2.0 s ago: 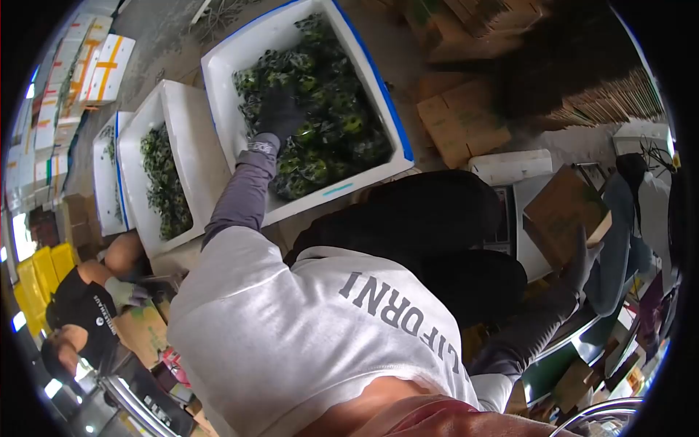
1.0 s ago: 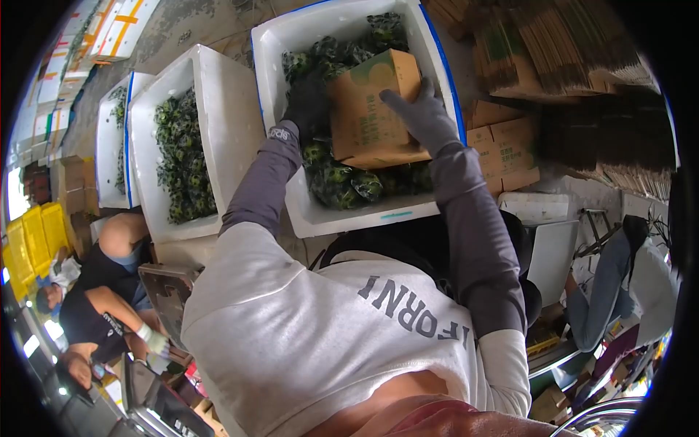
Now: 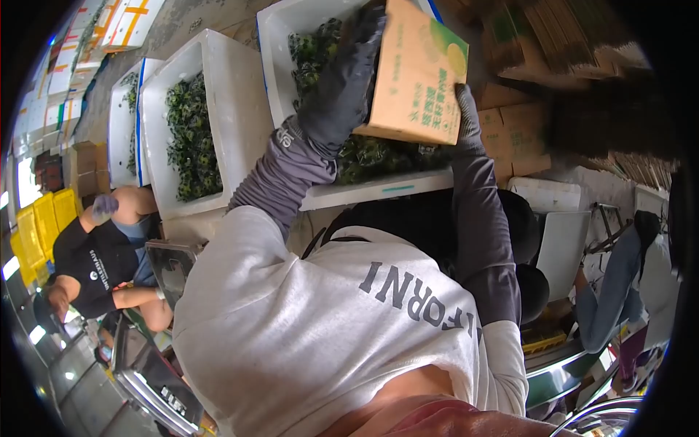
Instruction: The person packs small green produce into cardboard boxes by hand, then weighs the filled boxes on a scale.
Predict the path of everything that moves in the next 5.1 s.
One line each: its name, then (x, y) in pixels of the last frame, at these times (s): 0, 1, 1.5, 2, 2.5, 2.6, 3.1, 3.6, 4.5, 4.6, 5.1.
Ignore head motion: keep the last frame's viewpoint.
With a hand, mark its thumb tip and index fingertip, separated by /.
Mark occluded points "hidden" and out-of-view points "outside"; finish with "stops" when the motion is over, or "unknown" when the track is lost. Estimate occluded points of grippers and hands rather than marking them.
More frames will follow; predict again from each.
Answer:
printed cardboard lime box: (417, 74) (609, 297) (579, 264) (582, 284) (571, 276) (571, 276) (571, 276) (571, 276) (571, 276) (571, 276) (569, 258)
handful of plastic-wrapped limes: hidden (393, 106) (626, 323) (597, 292) (573, 292) (573, 292) (585, 274) (601, 246) hidden hidden hidden
left hand: (385, 63)/(389, 20) (403, 108)/(405, 96) (619, 309)/(635, 318) (602, 288)/(611, 278) (586, 262)/(607, 264) (589, 262)/(607, 254) (582, 258)/(597, 247) (594, 219)/(601, 204) (588, 257)/(597, 249) (590, 247)/(597, 238) (566, 233)/(580, 237)
right hand: (460, 84)/(439, 74) (592, 296)/(596, 274) (568, 312)/(577, 293) (558, 304)/(565, 282) (551, 329)/(551, 307) (558, 341)/(562, 323) (565, 270)/(573, 275) (609, 313)/(616, 295) (576, 300)/(578, 293) (576, 323)/(578, 316) (557, 285)/(562, 276)

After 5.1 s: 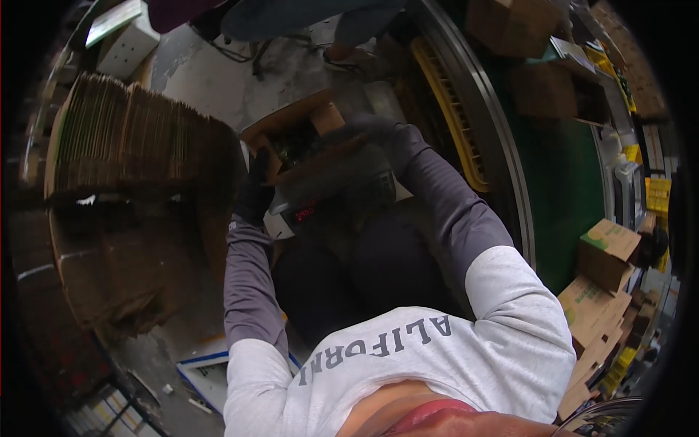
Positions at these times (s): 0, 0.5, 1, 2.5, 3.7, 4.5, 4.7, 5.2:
printed cardboard lime box: (300, 140) (379, 138) (575, 164) (562, 141) (562, 141) (562, 141) (562, 141) hidden
printed cardboard lime box: hidden hidden hidden (229, 199) (312, 168) (311, 161) (310, 162) (278, 190)
left hand: (275, 171)/(265, 150) (354, 175)/(348, 148) (566, 165)/(523, 126) (198, 237)/(186, 218) (271, 155)/(262, 146) (277, 100)/(259, 93) (254, 131)/(230, 115) (248, 363)/(231, 376)
right hand: (340, 141)/(328, 134) (453, 127)/(438, 116) (551, 205)/(575, 203) (270, 193)/(270, 155) (295, 128)/(292, 95) (295, 160)/(304, 124) (281, 165)/(297, 122) (252, 193)/(249, 122)

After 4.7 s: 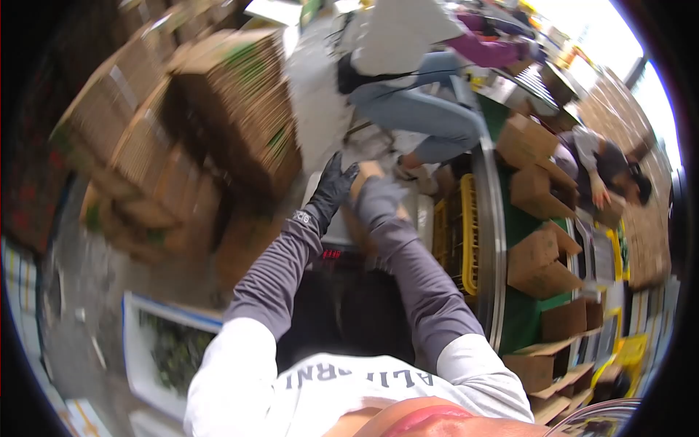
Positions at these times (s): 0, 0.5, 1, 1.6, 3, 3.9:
printed cardboard lime box: (374, 208) (344, 212) (166, 339) (199, 372) (295, 192) hidden
handful of plastic-wrapped limes: hidden hidden hidden hidden (229, 345) (181, 273)
left hand: (354, 167)/(344, 149) (197, 343)/(172, 342) (202, 369)/(185, 362) (194, 373)/(187, 375) (238, 338)/(227, 328) (166, 248)/(152, 228)
right hand: (356, 198)/(380, 179) (334, 199)/(359, 159) (147, 319)/(154, 294) (187, 362)/(192, 336) (299, 201)/(284, 204) unknown

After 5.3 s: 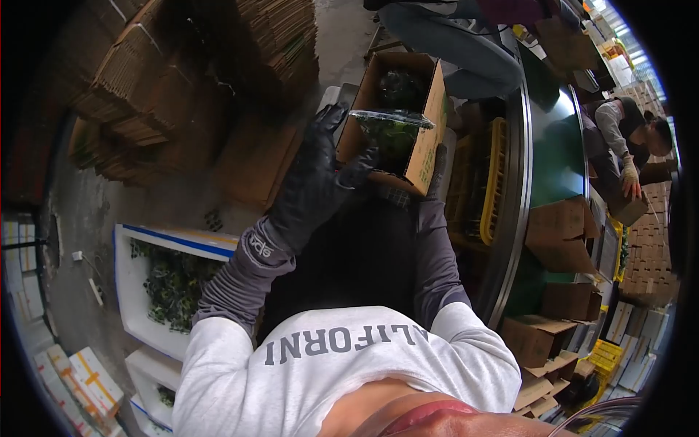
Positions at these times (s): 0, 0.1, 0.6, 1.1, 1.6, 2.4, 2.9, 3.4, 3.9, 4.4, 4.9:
printed cardboard lime box: (395, 122) (401, 119) (400, 123) (396, 124) (401, 121) (398, 125) (405, 121) (561, 175) (558, 78) hidden hidden
printed cardboard lime box: hidden hidden hidden hidden hidden hidden hidden hidden hidden (258, 155) (246, 162)
handful of plastic-wrapped limes: (390, 131) (390, 132) (381, 120) hidden hidden (383, 122) hidden hidden hidden hidden hidden
left hand: (361, 152)/(346, 109) (357, 156)/(344, 124) (371, 103)/(365, 80) (380, 119)/(381, 119) (389, 111)/(383, 105) (364, 95)/(362, 91) (368, 126)/(373, 109) (561, 142)/(549, 146) (423, 115)/(416, 111) (237, 168)/(223, 164) (212, 162)/(206, 162)
right hand: (442, 146)/(417, 132) (445, 147)/(421, 132) (383, 174)/(376, 161) (412, 135)/(409, 135) (428, 125)/(421, 107) (439, 131)/(437, 129) (433, 125)/(422, 126) (515, 220)/(514, 204) (466, 179)/(447, 168) (276, 169)/(272, 174) (280, 149)/(279, 155)

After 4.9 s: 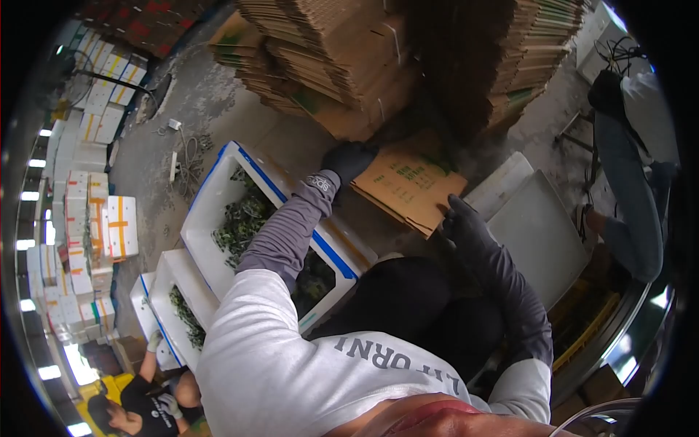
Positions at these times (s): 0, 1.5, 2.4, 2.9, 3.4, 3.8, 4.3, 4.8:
printed cardboard lime box: (411, 182) (566, 263) (561, 249) (532, 199) (486, 160) (530, 162) (467, 167) (493, 187)
flattened printed cardboard box: (402, 194) (520, 181) (535, 200) (498, 149) (436, 122) (442, 168) (315, 126) hidden
left hand: (377, 157)/(368, 150) (572, 237)/(566, 224) (537, 261)/(554, 247) (483, 204)/(481, 190) (418, 174)/(425, 154) (417, 189)/(432, 169) (284, 193)/(279, 169) (505, 198)/(503, 170)
right hand: (453, 199)/(445, 198) (588, 274)/(603, 256) (560, 264)/(565, 249) (540, 213)/(544, 188) (504, 191)/(513, 169) (560, 169)/(563, 156) (515, 199)/(525, 167) (483, 233)/(505, 189)

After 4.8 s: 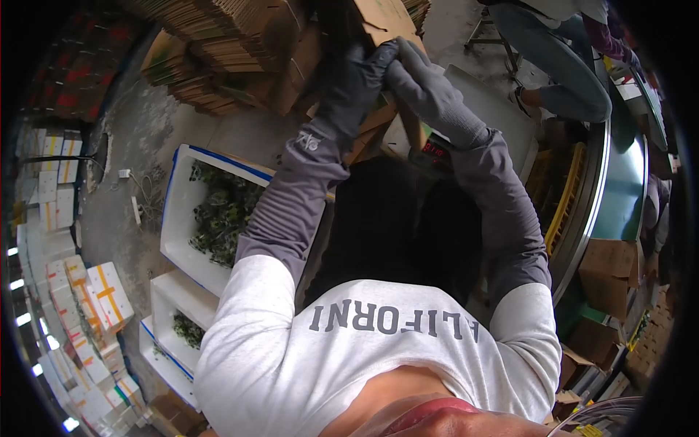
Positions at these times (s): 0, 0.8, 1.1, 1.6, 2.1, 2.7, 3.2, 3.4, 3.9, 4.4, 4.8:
printed cardboard lime box: (388, 55) (508, 115) (517, 113) (521, 112) (501, 108) (448, 78) (223, 219) (228, 223) (225, 230) (237, 208) (275, 146)
handful of plastic-wrapped limes: hidden hidden hidden hidden hidden hidden hidden hidden (212, 260) (174, 246) hidden
left hand: (394, 48)/(388, 39) (505, 70)/(490, 35) (510, 97)/(501, 82) (527, 90)/(525, 65) (538, 92)/(520, 72) (265, 204)/(251, 197) (230, 242)/(218, 235) (249, 233)/(241, 223) (218, 248)/(216, 239) (210, 253)/(197, 231) (262, 274)/(255, 242)
right hand: (398, 88)/(397, 52) (522, 111)/(520, 96) (540, 96)/(542, 88) (536, 81)/(525, 77) (509, 113)/(520, 102) (464, 78)/(497, 54) (227, 214)/(233, 164) (235, 228)/(231, 179) (233, 220)/(237, 189) (257, 182)/(246, 188) (283, 148)/(268, 151)

